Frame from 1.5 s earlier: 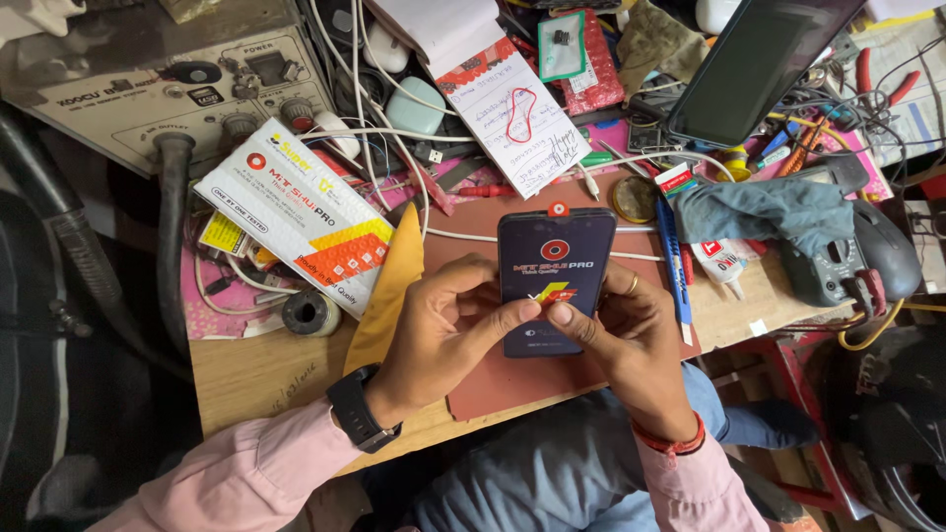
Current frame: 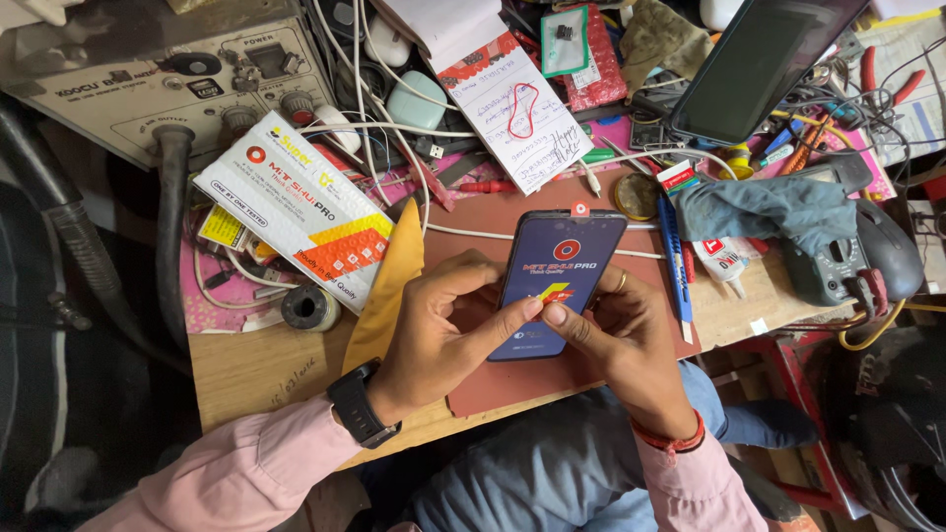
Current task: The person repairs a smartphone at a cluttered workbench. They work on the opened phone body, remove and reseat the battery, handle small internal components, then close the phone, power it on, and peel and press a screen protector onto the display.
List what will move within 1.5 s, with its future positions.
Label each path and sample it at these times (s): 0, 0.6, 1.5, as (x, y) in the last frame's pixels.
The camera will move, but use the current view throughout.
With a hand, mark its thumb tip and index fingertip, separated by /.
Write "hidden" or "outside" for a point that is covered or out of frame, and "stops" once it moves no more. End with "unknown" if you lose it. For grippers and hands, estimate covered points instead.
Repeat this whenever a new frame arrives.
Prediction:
black smartphone: (554, 284) (526, 307) (534, 297)
printed screen protector film: (559, 272) (544, 301) (554, 292)
right hand: (553, 312)/(554, 290) (592, 287)/(602, 258) (597, 286)/(619, 279)

